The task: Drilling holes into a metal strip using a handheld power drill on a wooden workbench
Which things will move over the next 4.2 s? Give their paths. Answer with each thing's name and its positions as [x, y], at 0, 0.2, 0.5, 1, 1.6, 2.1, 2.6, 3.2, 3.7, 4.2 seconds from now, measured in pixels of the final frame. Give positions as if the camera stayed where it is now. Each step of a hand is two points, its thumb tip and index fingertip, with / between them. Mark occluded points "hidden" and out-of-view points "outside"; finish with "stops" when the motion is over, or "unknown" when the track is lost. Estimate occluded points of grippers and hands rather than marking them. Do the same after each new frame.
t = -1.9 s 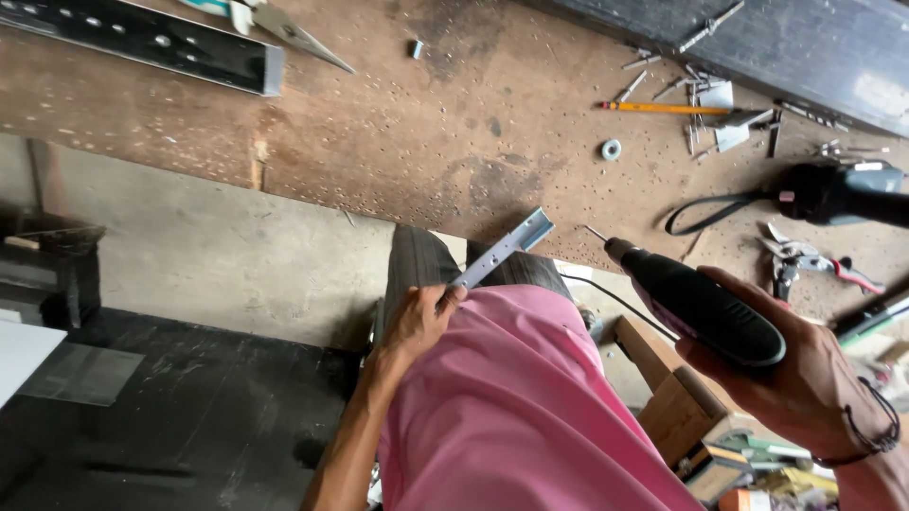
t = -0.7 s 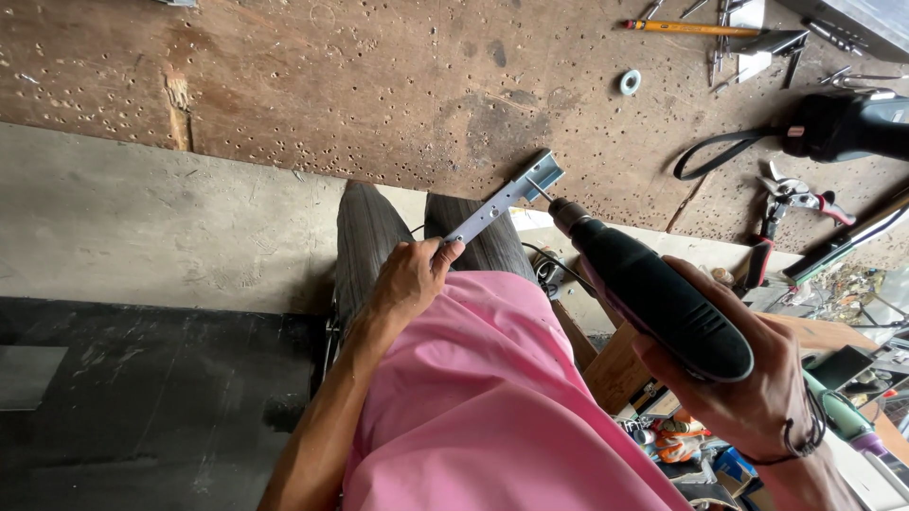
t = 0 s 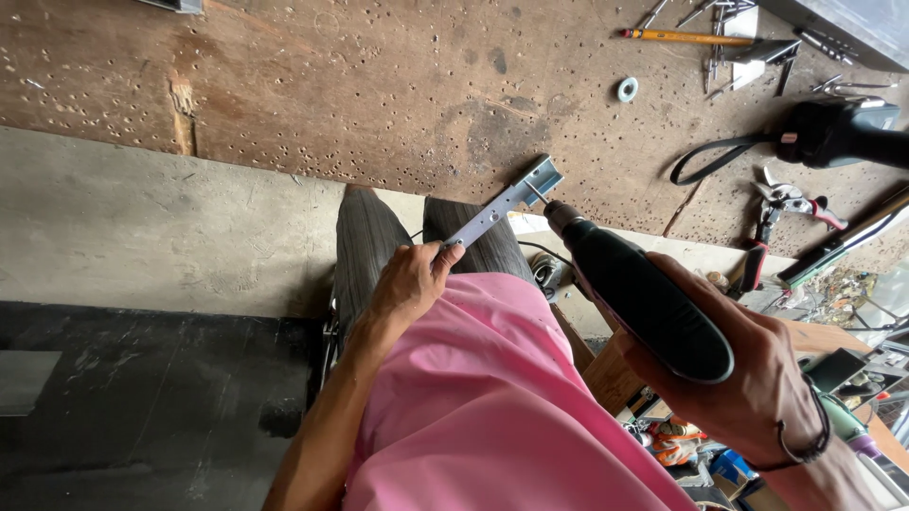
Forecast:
dark green corded power drill: [642, 295] [629, 287] [612, 275] [620, 271] [626, 267] [625, 275] [616, 279] stops
right hand: [635, 340]/[656, 259] [632, 332]/[636, 240] [622, 319]/[616, 222] [620, 313]/[629, 224] [626, 311]/[643, 225] [627, 327]/[639, 237] [624, 329]/[630, 234] [622, 330]/[626, 237] [622, 325]/[621, 236] [625, 324]/[618, 231]

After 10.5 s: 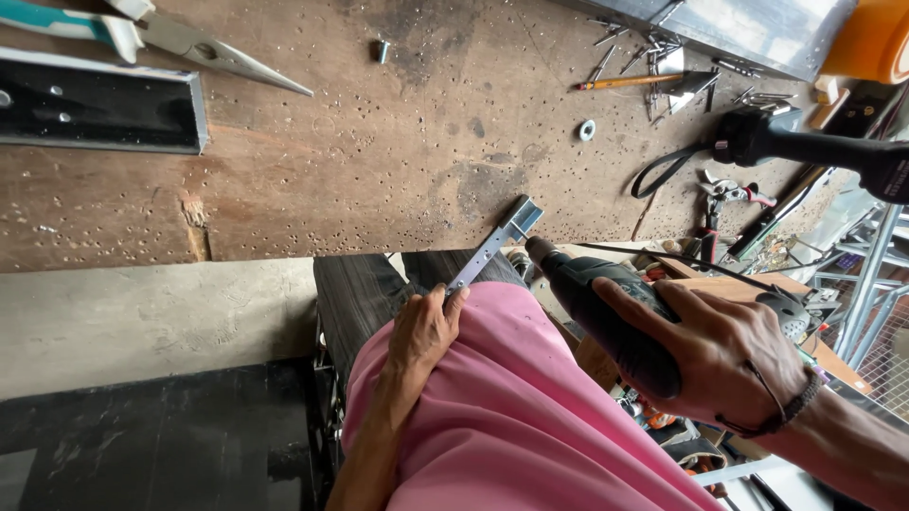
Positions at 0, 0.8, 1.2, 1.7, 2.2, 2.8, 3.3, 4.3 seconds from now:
silver metal strip with holes: [487, 250] [486, 250] [487, 250] [484, 246] [482, 245] [221, 369] [167, 412] [177, 337]
dark green corded power drill: [606, 315] [605, 315] [608, 316] [625, 308] [738, 306] [678, 387] [602, 403] [681, 197]
left hand: [467, 294]/[448, 312] [466, 294]/[446, 310] [467, 293]/[447, 310] [461, 291]/[444, 305] [464, 289]/[439, 310] [229, 410]/[272, 420] [176, 438]/[193, 448] [217, 385]/[237, 401]
right hand: [636, 342]/[609, 287] [634, 342]/[608, 288] [637, 346]/[608, 289] [636, 336]/[624, 272] [735, 345]/[763, 275] [668, 419]/[695, 370] [594, 428]/[611, 386] [607, 220]/[687, 188]

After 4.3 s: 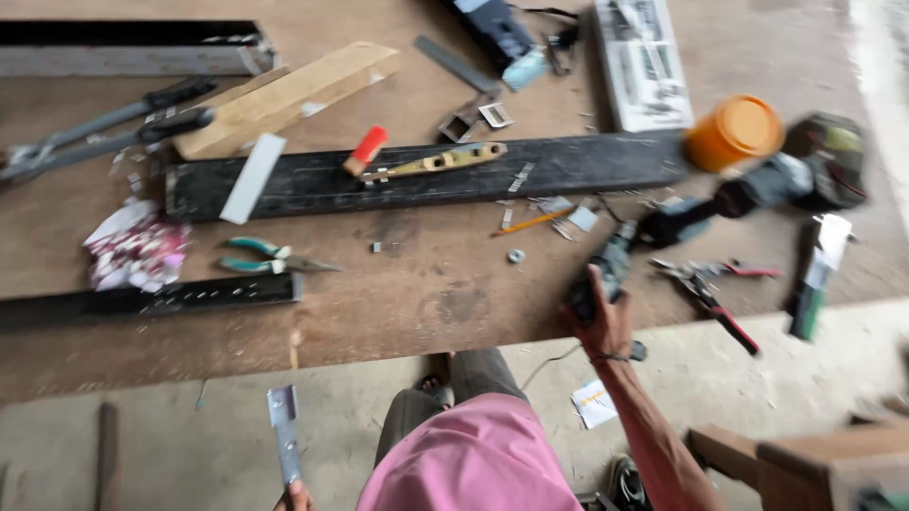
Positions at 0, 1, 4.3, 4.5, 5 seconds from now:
silver metal strip with holes: [286, 437] [90, 500] [179, 495] [264, 443] [326, 425]
maroon and white rag: [136, 248] [130, 243] [306, 377] [319, 426] [439, 289]
left hand: [302, 479]/[314, 501] outside outside outside [324, 480]/[326, 490]
right hand: [565, 312]/[597, 267] [142, 251]/[144, 229] [333, 374]/[303, 383] [316, 433]/[314, 417] [497, 334]/[510, 299]

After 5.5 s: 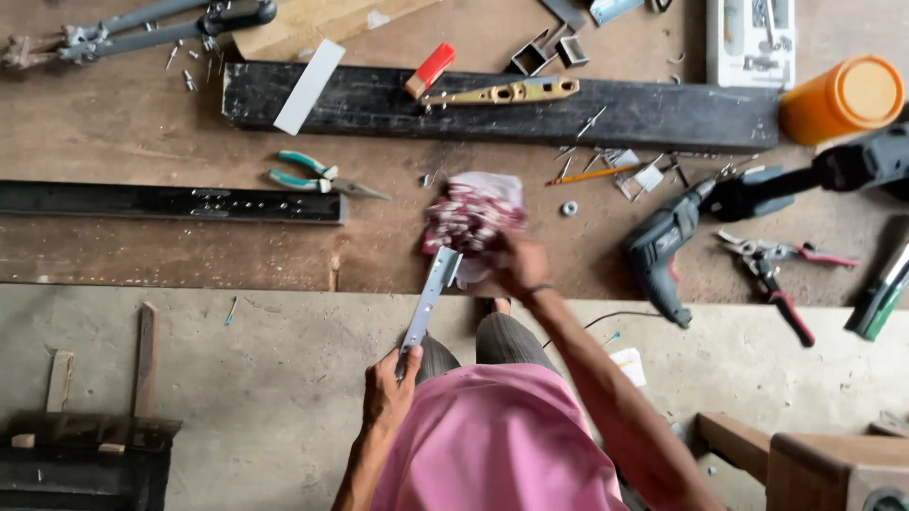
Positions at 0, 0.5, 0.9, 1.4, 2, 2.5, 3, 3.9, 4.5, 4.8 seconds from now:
silver metal strip with holes: [428, 304] [479, 286] [487, 285] [483, 295] [475, 302] [486, 303] stops
dark green corded power drill: [663, 244] [665, 231] [664, 232] [763, 282] [659, 371] [589, 330] [592, 324] stops
maroon and white rag: [473, 226] [418, 190] stops
left hand: [417, 353]/[422, 351] [468, 321]/[469, 346] [476, 319]/[475, 351] [469, 335]/[449, 331] [455, 334]/[443, 344] [466, 334]/[465, 360] stops
right hand: [492, 251]/[497, 230] [638, 264]/[681, 219] [627, 262]/[688, 204] [698, 316]/[798, 265] [629, 412]/[668, 348] [572, 353]/[579, 298] [574, 345]/[577, 293] [567, 343]/[572, 291] stops

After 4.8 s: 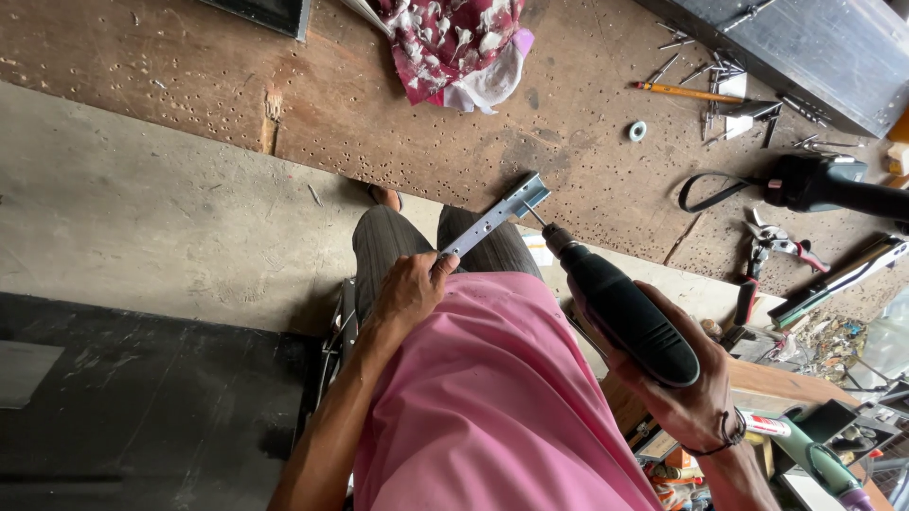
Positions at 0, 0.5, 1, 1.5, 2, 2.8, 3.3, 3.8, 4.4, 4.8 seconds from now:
dark green corded power drill: [623, 308] [619, 310] [609, 307] [592, 287] [587, 270] [569, 263] [569, 262] [569, 263] [562, 256] [562, 253]
left hand: [456, 258]/[440, 282] [456, 257]/[440, 281] [457, 258]/[439, 278] [455, 257]/[447, 265] [457, 259]/[443, 278] [455, 254]/[449, 267] stops
right hand: [619, 363]/[644, 289] [614, 363]/[639, 289] [601, 354]/[624, 273] [590, 333]/[604, 241] [577, 312]/[593, 222] [563, 295]/[582, 217] [562, 297]/[582, 221] [568, 294]/[578, 222] [555, 282]/[574, 214] [557, 279]/[572, 214]

